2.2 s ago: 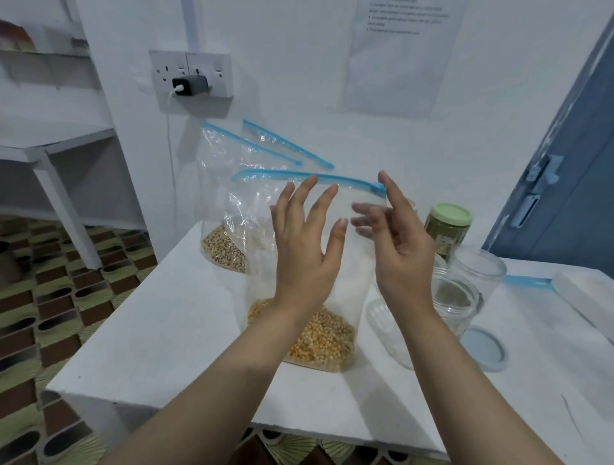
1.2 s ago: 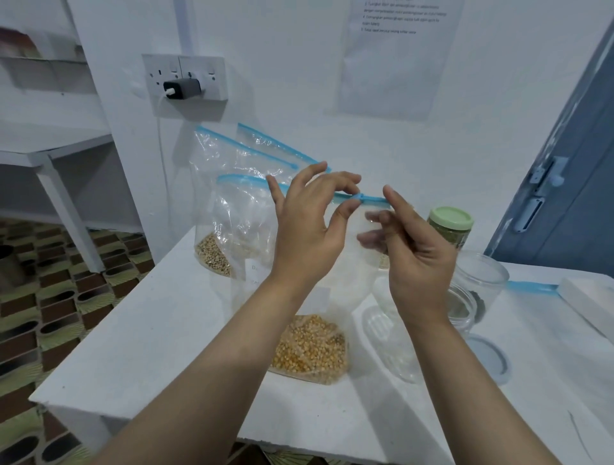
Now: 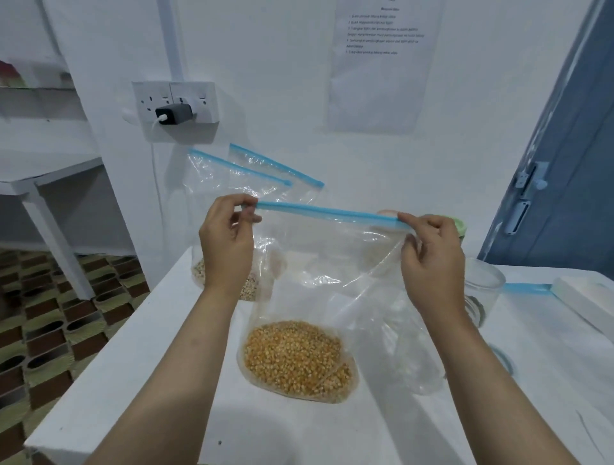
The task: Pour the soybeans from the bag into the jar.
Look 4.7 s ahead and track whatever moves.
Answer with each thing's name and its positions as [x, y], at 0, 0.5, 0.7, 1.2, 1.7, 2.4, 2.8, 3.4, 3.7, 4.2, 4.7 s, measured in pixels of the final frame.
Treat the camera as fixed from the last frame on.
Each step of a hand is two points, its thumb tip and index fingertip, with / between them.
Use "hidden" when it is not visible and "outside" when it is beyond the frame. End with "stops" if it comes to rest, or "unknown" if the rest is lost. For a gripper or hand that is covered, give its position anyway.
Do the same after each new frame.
clear zip bag of yellow soybeans: [317, 297] [316, 299] [312, 299] [321, 299] [282, 250] [279, 272] [277, 274] [281, 274] [282, 275] [285, 277] [288, 279]
left hand: [248, 206]/[256, 201] [289, 194]/[292, 185] [279, 222]/[271, 198] [264, 283]/[270, 260] [218, 206]/[223, 175] [210, 262]/[208, 245] [208, 243]/[204, 237] [194, 262]/[184, 245] [198, 260]/[191, 246] [215, 270]/[207, 252] [210, 269]/[209, 260]
right hand: [413, 237]/[399, 211] [317, 216]/[317, 200] [318, 208]/[315, 189] [327, 203]/[323, 185] [331, 161]/[332, 132] [331, 201]/[333, 178] [351, 221]/[360, 197] [354, 216]/[362, 189] [356, 217]/[366, 193] [362, 223]/[366, 189] [370, 229]/[354, 208]

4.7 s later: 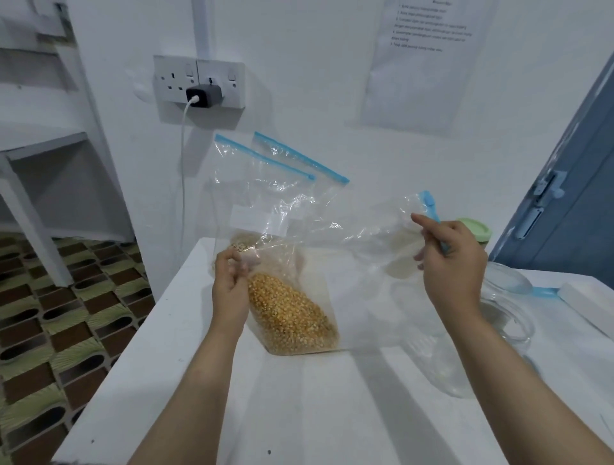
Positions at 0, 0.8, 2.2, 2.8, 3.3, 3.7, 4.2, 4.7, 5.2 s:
clear zip bag of yellow soybeans: [338, 283] [345, 278] [425, 202] [448, 210] [464, 214] [470, 215] [477, 211] [477, 207] [474, 207]
left hand: [244, 268]/[247, 258] [259, 260]/[257, 235] [311, 131]/[310, 92] [325, 109]/[339, 64] [358, 96]/[376, 46] [370, 89]/[384, 41] [393, 68]/[416, 19] [403, 62]/[431, 11] [408, 54]/[434, 4]
right hand: [429, 235]/[415, 213] [434, 229]/[421, 205] [570, 155]/[586, 107] [572, 179]/[605, 131] [580, 192]/[613, 151] [585, 202]/outside [590, 205]/outside [587, 206]/outside [594, 212]/outside

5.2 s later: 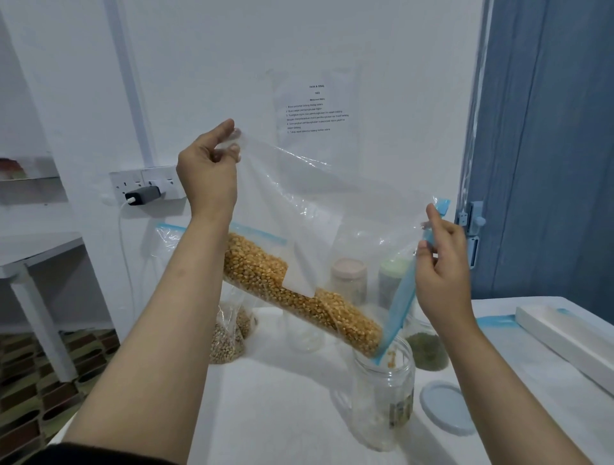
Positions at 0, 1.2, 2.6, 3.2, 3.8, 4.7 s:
clear zip bag of yellow soybeans: [317, 253] [320, 254] [326, 258] stops
left hand: [233, 153]/[232, 123] [245, 149]/[240, 123] [252, 148]/[249, 132] [252, 150]/[247, 137] [253, 152]/[247, 138] [252, 155]/[250, 134]
right hand: [423, 241]/[430, 204] [427, 246]/[435, 207] [431, 253]/[441, 214] [430, 254]/[439, 216] [430, 254]/[438, 216] [432, 257]/[443, 219]

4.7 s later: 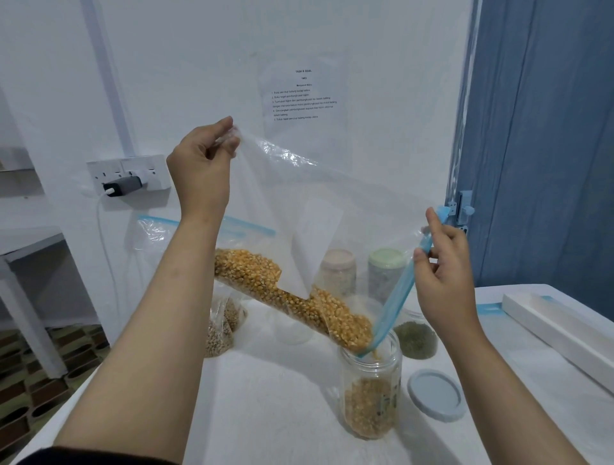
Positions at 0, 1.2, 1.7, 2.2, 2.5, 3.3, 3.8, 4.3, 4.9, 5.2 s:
left hand: [233, 141]/[229, 118] [237, 140]/[233, 119] [236, 133]/[233, 109] [238, 130]/[235, 106] [240, 128]/[236, 106] stops
right hand: [419, 246]/[430, 207] [423, 251]/[433, 211] [425, 247]/[436, 207] [426, 246]/[442, 202] [427, 247]/[443, 200] [431, 250]/[454, 198] [431, 248]/[454, 196] [428, 237]/[447, 194] [432, 231]/[447, 193] [432, 232]/[448, 193]

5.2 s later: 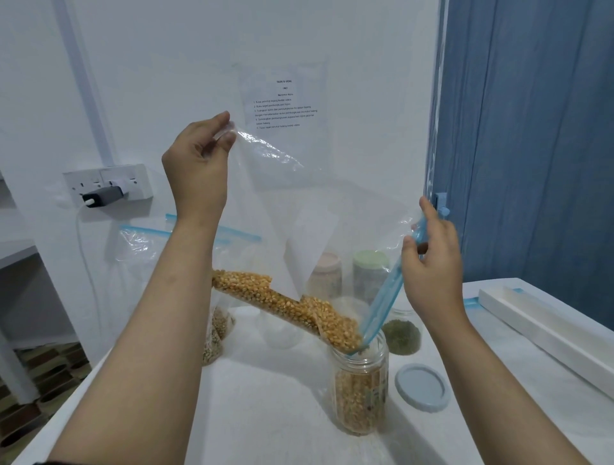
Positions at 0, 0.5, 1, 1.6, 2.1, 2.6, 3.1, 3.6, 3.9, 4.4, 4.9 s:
clear zip bag of yellow soybeans: [306, 251] [307, 251] [308, 250] [312, 248] [315, 248] stops
left hand: [229, 136]/[224, 114] [232, 135]/[228, 114] [236, 134]/[233, 113] [245, 127]/[244, 106] [250, 127]/[250, 108] [247, 128]/[246, 107] [246, 129]/[244, 108] [245, 127]/[245, 107] [244, 127]/[245, 108] [239, 128]/[242, 109] [240, 124]/[242, 105]

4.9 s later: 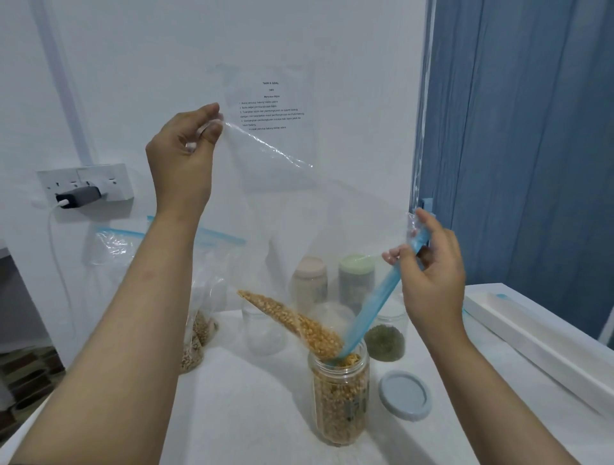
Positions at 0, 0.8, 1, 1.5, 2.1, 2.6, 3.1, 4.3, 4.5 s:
clear zip bag of yellow soybeans: [297, 253] [295, 259] [296, 259] [305, 254] [310, 261] [313, 253] [315, 246] [321, 247] [322, 248]
left hand: [218, 126]/[219, 106] [222, 136]/[221, 118] [223, 134]/[224, 116] [233, 129]/[235, 109] [235, 191]/[187, 146] [233, 169]/[228, 171] [250, 155]/[238, 147] [255, 158]/[247, 149] [264, 176]/[239, 144]
right hand: [402, 243]/[411, 210] [396, 253]/[407, 219] [395, 252]/[403, 222] [306, 206]/[320, 158] [330, 206]/[317, 171] [333, 202]/[324, 170] [347, 199]/[339, 161] [355, 194]/[349, 168] [356, 197]/[350, 171]

